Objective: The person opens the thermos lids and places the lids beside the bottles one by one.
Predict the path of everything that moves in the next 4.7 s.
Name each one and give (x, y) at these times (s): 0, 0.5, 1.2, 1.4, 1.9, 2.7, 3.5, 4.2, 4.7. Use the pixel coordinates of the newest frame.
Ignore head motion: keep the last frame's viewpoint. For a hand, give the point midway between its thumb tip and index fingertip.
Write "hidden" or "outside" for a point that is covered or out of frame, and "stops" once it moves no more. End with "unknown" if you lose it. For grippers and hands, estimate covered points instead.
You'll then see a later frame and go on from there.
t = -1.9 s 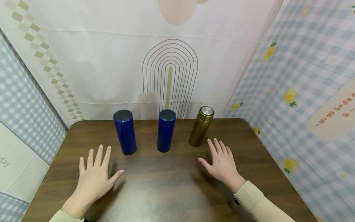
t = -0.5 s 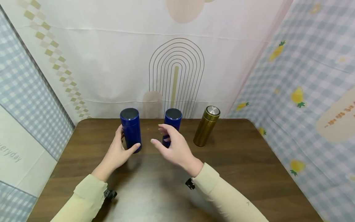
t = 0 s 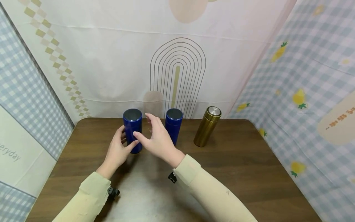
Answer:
blue thermos bottle: (134, 136) (139, 140) (139, 137) (138, 139) (142, 142) (141, 152) (139, 151) (139, 160) (140, 153)
blue thermos lid: (133, 117) (144, 128) (143, 125) (142, 126) (151, 132) (163, 142) (172, 144) (169, 151) (173, 147)
left hand: (134, 132) (140, 138) (140, 137) (140, 138) (144, 142) (143, 151) (147, 150) (147, 158) (149, 152)
right hand: (142, 124) (143, 124) (141, 124) (140, 125) (148, 131) (163, 139) (170, 140) (166, 149) (170, 143)

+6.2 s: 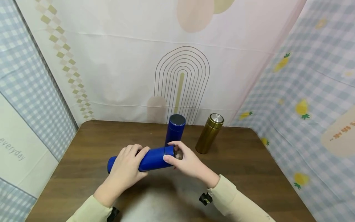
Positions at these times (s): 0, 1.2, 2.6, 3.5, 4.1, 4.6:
blue thermos bottle: (139, 162) (143, 159) (144, 158) (141, 154) (141, 155) (141, 158)
right hand: (168, 150) (171, 155) (175, 155) (176, 152) (174, 155) (172, 156)

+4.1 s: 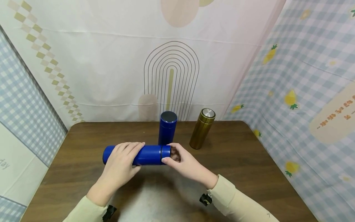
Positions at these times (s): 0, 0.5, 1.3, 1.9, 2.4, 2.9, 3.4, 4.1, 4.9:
right hand: (166, 152) (165, 153) (166, 152) (166, 152) (165, 155) (168, 151) (165, 155) (165, 153) (164, 160)

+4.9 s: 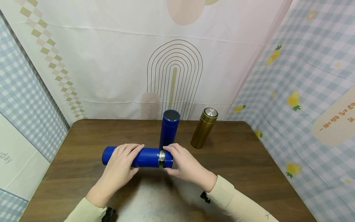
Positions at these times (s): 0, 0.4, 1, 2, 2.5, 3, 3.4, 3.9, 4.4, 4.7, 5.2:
blue thermos bottle: (133, 157) (132, 156) (124, 145) (124, 134) (125, 127) stops
blue thermos lid: (169, 159) (172, 155) (168, 154) (147, 163) (142, 162) stops
left hand: (143, 156) (140, 154) (128, 143) (127, 132) (127, 124) (126, 123) (123, 128) (131, 137) (152, 137) (160, 136) (165, 135)
right hand: (166, 158) (169, 153) (167, 155) (147, 163) (141, 161) (143, 159) (163, 154) (181, 140) (185, 133) (183, 127) (177, 120)

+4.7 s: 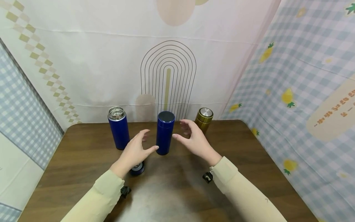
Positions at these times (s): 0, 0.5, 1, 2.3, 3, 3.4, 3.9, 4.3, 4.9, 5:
blue thermos bottle: (164, 138) (164, 138) (164, 139) (165, 142) (156, 144) (155, 147) (147, 154) (142, 153) stops
blue thermos lid: (166, 118) (166, 118) (167, 121) (168, 128) (169, 128) (172, 132) (170, 140) (171, 143) stops
left hand: (155, 138) (161, 136) (162, 138) (163, 142) (161, 144) (159, 148) (152, 152) stops
right hand: (178, 128) (172, 121) (169, 123) (168, 130) (168, 131) (170, 133) (173, 137) (172, 139) stops

